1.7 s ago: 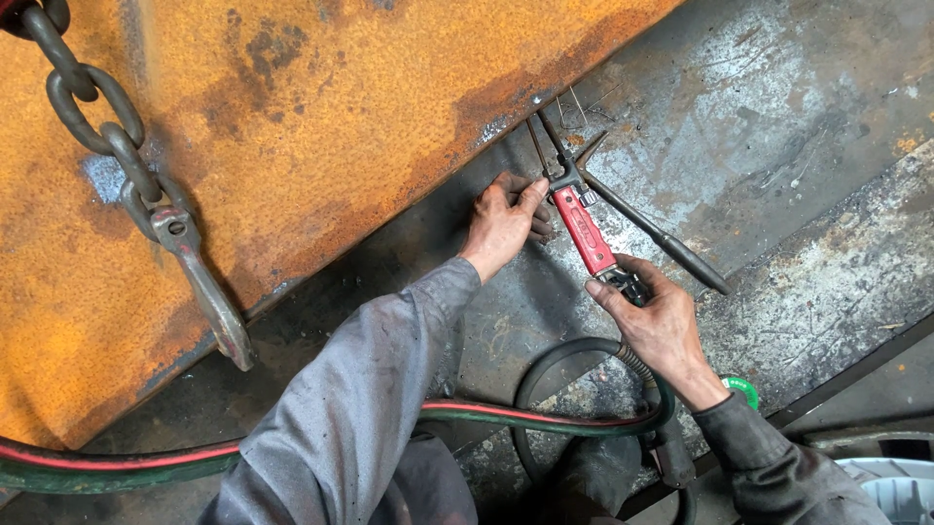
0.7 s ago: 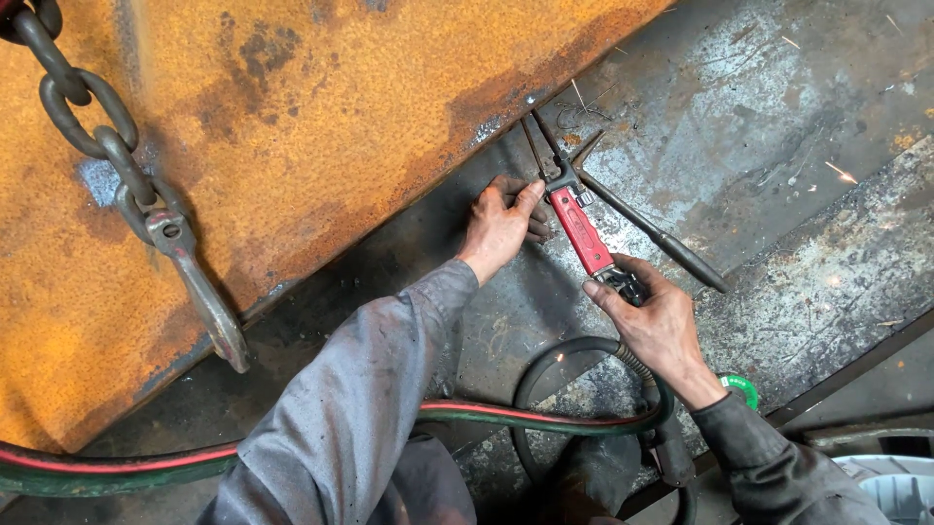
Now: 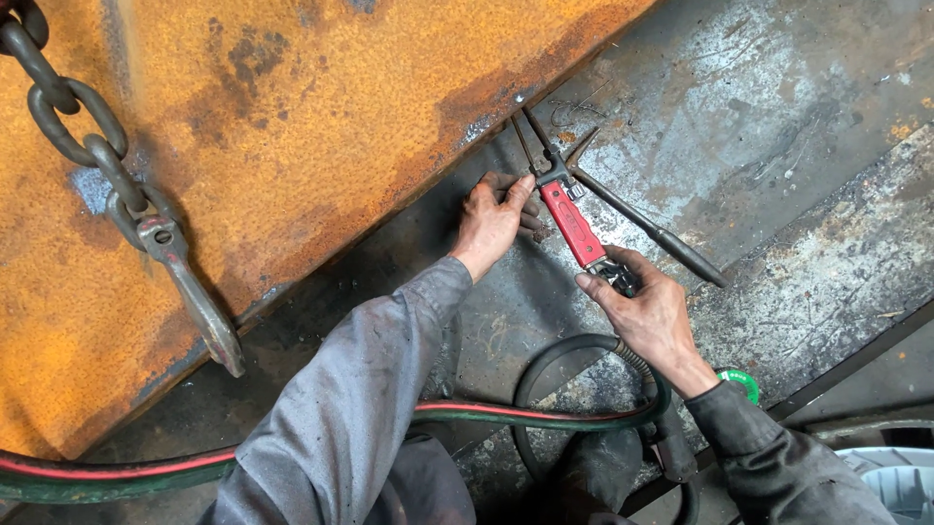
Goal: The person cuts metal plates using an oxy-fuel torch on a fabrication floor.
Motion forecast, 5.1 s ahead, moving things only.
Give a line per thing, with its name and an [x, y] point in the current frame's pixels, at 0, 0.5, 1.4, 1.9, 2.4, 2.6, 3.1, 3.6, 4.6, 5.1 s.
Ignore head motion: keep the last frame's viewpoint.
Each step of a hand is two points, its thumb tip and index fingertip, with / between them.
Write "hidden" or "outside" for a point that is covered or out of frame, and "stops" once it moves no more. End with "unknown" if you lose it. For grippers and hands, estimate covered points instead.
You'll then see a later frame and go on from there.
red-handled oxy-fuel cutting torch: [569, 220] [567, 219] [565, 209] [584, 201] [654, 166] [655, 166] [657, 165] [659, 164] [662, 170] [664, 171]
left hand: [529, 180]/[526, 187] [527, 175]/[523, 186] [526, 166]/[520, 174] [550, 164]/[537, 167] [636, 125]/[621, 106] [635, 124]/[623, 98] [638, 120]/[623, 97] [640, 116]/[615, 102] [643, 120]/[617, 102] [646, 125]/[621, 109]
right hand: [582, 284]/[609, 253] [580, 279]/[607, 249] [580, 270]/[602, 241] [599, 277]/[626, 232] [674, 243]/[688, 205] [677, 239]/[693, 204] [683, 239]/[695, 206] [682, 238]/[696, 206] [685, 244]/[702, 211] [686, 245]/[699, 211]

